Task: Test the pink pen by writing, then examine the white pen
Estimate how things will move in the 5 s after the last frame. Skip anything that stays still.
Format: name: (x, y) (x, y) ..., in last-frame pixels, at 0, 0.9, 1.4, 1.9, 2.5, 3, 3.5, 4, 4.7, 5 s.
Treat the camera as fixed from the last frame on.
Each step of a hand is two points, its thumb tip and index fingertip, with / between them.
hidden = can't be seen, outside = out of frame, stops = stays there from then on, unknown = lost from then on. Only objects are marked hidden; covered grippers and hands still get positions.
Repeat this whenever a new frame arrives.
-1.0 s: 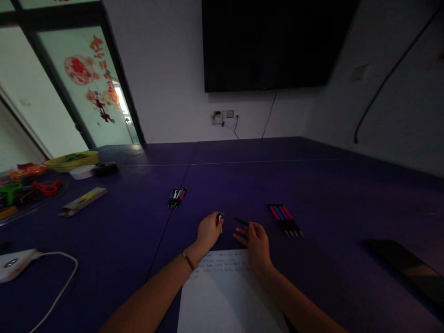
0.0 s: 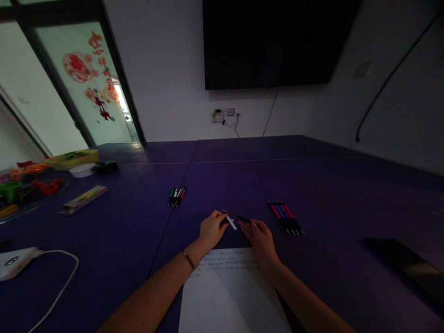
black pen grip section: (243, 219) (238, 219) (240, 218) (235, 227) (238, 227) (241, 234) (245, 227) (228, 217) (240, 223) (229, 234)
thin ink refill: (225, 212) (222, 214) (220, 215) (222, 215) (219, 215) (224, 217) (216, 216) (214, 212) (221, 220) (221, 219)
left hand: (227, 225)/(230, 217) (231, 226)/(232, 219) (227, 218)/(226, 213) (225, 215)/(224, 216) (218, 208)/(219, 213) (227, 215)/(226, 218) (215, 205)/(215, 211) (218, 207)/(217, 212) (222, 215)/(221, 217) (222, 214)/(221, 216)
right hand: (250, 219)/(251, 223) (245, 220)/(246, 222) (247, 219)/(246, 221) (234, 227)/(235, 231) (235, 233)/(238, 236) (229, 233)/(233, 241) (234, 228)/(240, 237) (224, 219)/(228, 222) (233, 219)/(234, 225) (224, 237)/(222, 234)

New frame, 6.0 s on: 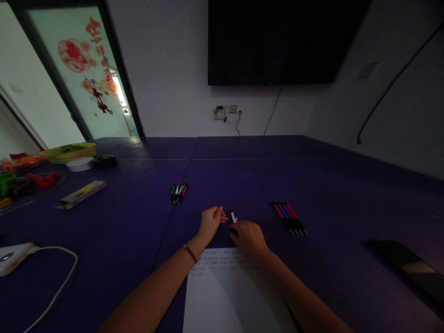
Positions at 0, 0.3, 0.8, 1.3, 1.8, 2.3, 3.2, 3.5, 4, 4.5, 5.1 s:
left hand: (223, 207)/(225, 216) (222, 206)/(223, 208) (228, 230)/(227, 228) (225, 237)/(226, 233) (224, 238)/(226, 238) (223, 239)/(222, 247) (222, 238)/(221, 246) (221, 235)/(215, 248) (223, 235)/(219, 244) (224, 242)/(223, 245) (225, 237)/(215, 248)
right hand: (233, 232)/(229, 232) (235, 213)/(228, 219) (229, 225)/(233, 233) (233, 222)/(244, 248) (234, 226)/(243, 247) (235, 226)/(243, 246) (234, 229)/(242, 247) (233, 229)/(238, 251) (234, 227)/(239, 249) (235, 227)/(246, 245) (234, 229)/(241, 251)

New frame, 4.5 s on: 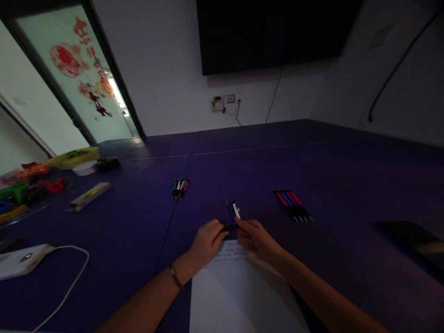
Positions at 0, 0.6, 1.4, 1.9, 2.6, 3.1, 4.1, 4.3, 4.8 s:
black pen grip section: (231, 228) (230, 229) (232, 230) (228, 228) (228, 225) (229, 225) (226, 223) (227, 225) (249, 210)
left hand: (226, 233)/(226, 236) (226, 228)/(217, 240) (230, 231)/(225, 245) (225, 223)/(218, 236) (226, 224)/(222, 235) (226, 224)/(222, 236) (219, 218)/(218, 227) (223, 221)/(222, 230) (225, 224)/(223, 229)
right hand: (236, 218)/(248, 235) (235, 220)/(243, 241) (233, 222)/(241, 241) (231, 226)/(234, 238) (232, 224)/(234, 224) (237, 216)/(235, 220) (235, 221)/(236, 220) (229, 230)/(230, 228) (250, 212)/(251, 214)

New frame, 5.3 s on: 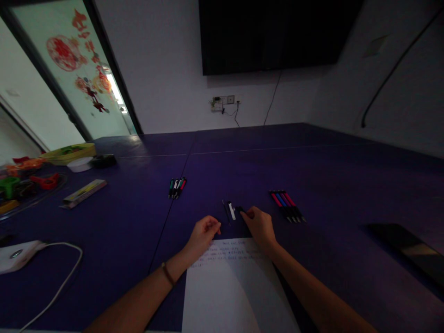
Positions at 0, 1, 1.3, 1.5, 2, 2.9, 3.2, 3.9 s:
left hand: (221, 223)/(219, 228) (220, 222)/(219, 230) (221, 223)/(220, 230) (221, 224)/(221, 230) (222, 226)/(222, 232) (232, 246)/(234, 240) (240, 259)/(239, 232) (240, 254)/(231, 226)
right hand: (242, 212)/(245, 218) (242, 213)/(239, 214) (256, 214)/(251, 207) (250, 210)/(251, 208) (249, 209)/(240, 207) (245, 215)/(240, 211) (246, 214)/(239, 209) (240, 216)/(235, 209)

